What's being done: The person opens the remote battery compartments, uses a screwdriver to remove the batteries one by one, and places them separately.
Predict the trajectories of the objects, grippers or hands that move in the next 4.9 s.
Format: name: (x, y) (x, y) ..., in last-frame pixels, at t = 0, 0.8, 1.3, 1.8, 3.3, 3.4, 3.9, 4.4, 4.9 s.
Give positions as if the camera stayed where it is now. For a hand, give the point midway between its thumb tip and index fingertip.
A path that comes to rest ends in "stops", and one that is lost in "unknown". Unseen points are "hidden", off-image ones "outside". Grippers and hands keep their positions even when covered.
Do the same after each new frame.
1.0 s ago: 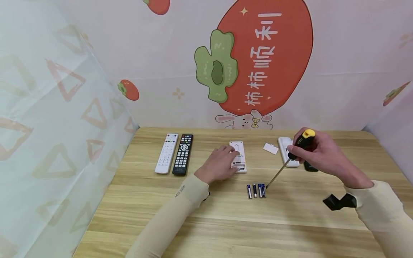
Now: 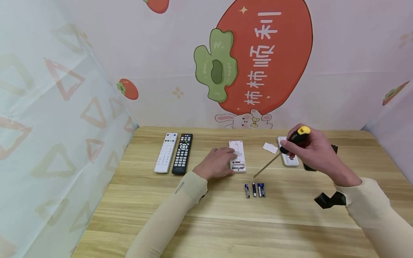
screwdriver with black and yellow handle: (285, 148) (271, 143) (265, 144) (260, 143) (238, 143) (234, 143) (229, 141) (231, 142) (226, 140)
right hand: (284, 144) (271, 138) (264, 138) (258, 138) (228, 146) (225, 147) (221, 146) (222, 146) (219, 145)

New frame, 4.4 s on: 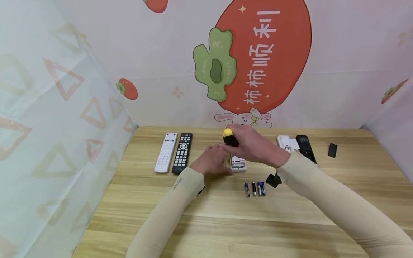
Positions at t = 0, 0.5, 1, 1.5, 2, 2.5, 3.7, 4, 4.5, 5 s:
screwdriver with black and yellow handle: (230, 141) (226, 139) (226, 140) (235, 142) (240, 138) (228, 145) (241, 145) stops
right hand: (222, 146) (219, 144) (218, 145) (225, 146) (231, 142) (221, 148) (232, 148) stops

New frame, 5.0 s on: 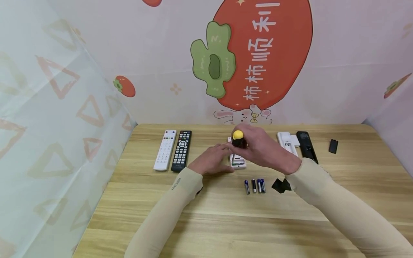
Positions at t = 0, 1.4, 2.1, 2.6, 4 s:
screwdriver with black and yellow handle: (238, 143) (234, 143) (264, 147) (277, 149) (279, 152)
right hand: (228, 145) (225, 147) (256, 150) (269, 152) (271, 155)

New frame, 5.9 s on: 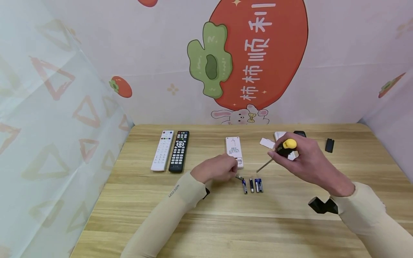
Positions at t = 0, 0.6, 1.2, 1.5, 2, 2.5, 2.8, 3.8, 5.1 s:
screwdriver with black and yellow handle: (280, 151) (283, 150) (289, 151) (289, 158) (283, 166) (284, 177) (283, 183) (284, 186) (284, 186)
green battery: (237, 178) (239, 189) (241, 187) stops
white remote with printed back: (234, 152) (234, 152) (234, 152) (234, 152) (234, 152) (234, 152) (234, 152) (234, 152) (244, 149)
left hand: (232, 176) (234, 185) (237, 180) (232, 170) (224, 163) (220, 162) (220, 162) (218, 160) (195, 156)
right hand: (271, 155) (275, 154) (282, 154) (282, 160) (273, 168) (273, 179) (275, 184) (250, 155) (240, 151)

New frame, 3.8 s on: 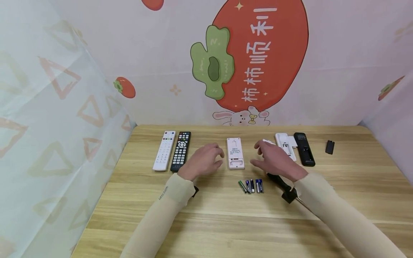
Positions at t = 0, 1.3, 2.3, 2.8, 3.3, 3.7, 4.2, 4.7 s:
white remote with printed back: (235, 153) (245, 150) (253, 146) (255, 147) (256, 147) stops
left hand: (219, 161) (196, 156) (197, 155) (195, 155) (187, 144) (182, 139) (182, 144) (180, 148)
right hand: (251, 156) (241, 152) (251, 147) (253, 149) (256, 146) (262, 145) (268, 153) (269, 157)

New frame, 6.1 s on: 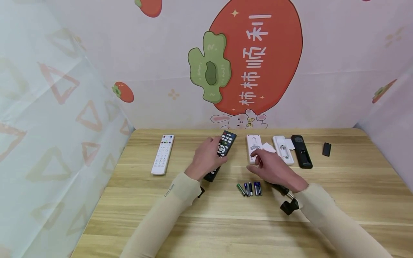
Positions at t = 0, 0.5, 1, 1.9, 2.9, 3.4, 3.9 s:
black remote with white buttons: (220, 154) (230, 159) (231, 162) (233, 156) (236, 154) (238, 150) (234, 142)
left hand: (221, 148) (231, 159) (230, 164) (224, 159) (226, 157) (230, 153) (228, 148)
right hand: (247, 162) (242, 152) (240, 160) (244, 158) (241, 157) (240, 152) (249, 140)

